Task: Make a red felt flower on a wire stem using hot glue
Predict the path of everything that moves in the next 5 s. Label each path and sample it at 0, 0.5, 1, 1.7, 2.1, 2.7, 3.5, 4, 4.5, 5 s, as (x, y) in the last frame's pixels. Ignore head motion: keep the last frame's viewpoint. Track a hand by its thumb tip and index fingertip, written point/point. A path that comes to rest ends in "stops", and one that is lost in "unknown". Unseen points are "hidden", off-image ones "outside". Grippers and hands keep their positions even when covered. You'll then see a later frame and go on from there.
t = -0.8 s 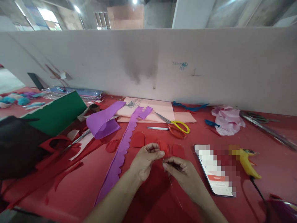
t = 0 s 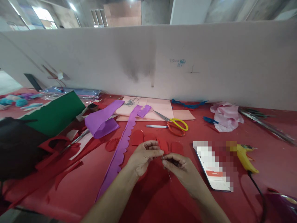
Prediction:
left hand: (163, 153)/(157, 144) (165, 152)/(161, 152) (165, 153)/(159, 153) (164, 155)/(160, 151) (165, 154)/(164, 152) (164, 151)/(160, 151) (166, 152)/(162, 154) (165, 151)/(159, 153) (159, 144)/(163, 150) (164, 149)/(163, 151)

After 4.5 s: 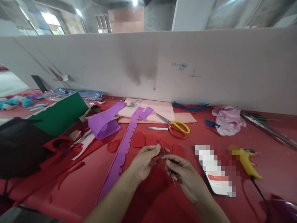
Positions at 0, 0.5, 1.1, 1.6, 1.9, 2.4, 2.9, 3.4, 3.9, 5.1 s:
red felt flower bud on wire stem: (163, 150) (165, 150) (166, 150) (165, 150) (166, 149) (164, 150) (165, 151) (169, 152) (167, 151) (170, 158)
left hand: (161, 146)/(165, 152) (165, 152)/(165, 153) (165, 152)/(165, 152) (163, 152)/(164, 149) (162, 151)/(162, 149) (165, 152)/(163, 153) (170, 156)/(166, 156) (170, 158)/(168, 156) (171, 159)/(167, 157) (170, 161)/(169, 158)
right hand: (166, 161)/(163, 159) (166, 161)/(163, 159) (168, 161)/(167, 161) (169, 162)/(167, 162) (169, 160)/(167, 160) (166, 161)/(164, 163) (168, 151)/(169, 152) (171, 152)/(170, 153) (169, 153)/(168, 157) (170, 153)/(171, 158)

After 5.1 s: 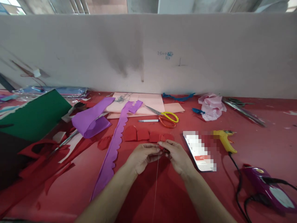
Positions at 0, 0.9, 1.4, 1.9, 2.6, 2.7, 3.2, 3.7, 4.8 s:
yellow hot glue gun: (224, 139) (224, 139) (222, 136) (242, 133) (191, 155) (189, 155) (187, 153) (188, 152) (216, 134)
right hand: (161, 142)/(162, 146) (164, 139)/(161, 142) (217, 139)/(220, 138) (229, 141)/(229, 142) (186, 162)/(186, 167) (185, 162)/(186, 168) (183, 158)/(183, 168) (183, 158)/(185, 170) (214, 135)/(215, 137)

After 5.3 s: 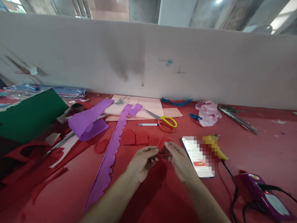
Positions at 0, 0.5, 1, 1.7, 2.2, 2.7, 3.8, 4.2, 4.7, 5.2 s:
right hand: (166, 144)/(164, 147) (164, 146)/(164, 147) (164, 147)/(165, 148) (165, 147)/(164, 149) (163, 151)/(163, 149) (162, 151)/(163, 149) (163, 151)/(162, 150) (160, 155)/(160, 152) (159, 154)/(159, 152) (159, 154)/(158, 156)

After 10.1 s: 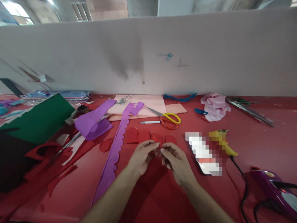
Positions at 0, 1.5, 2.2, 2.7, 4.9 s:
yellow hot glue gun: (221, 140) (221, 140) (219, 136) (217, 146) (189, 153)
left hand: (159, 144)/(157, 146) (164, 153)/(162, 149) (157, 146)/(155, 143) stops
right hand: (161, 148)/(162, 149) (171, 150)/(166, 148) (218, 140)/(222, 142) (204, 152)/(202, 150) (180, 160)/(195, 180)

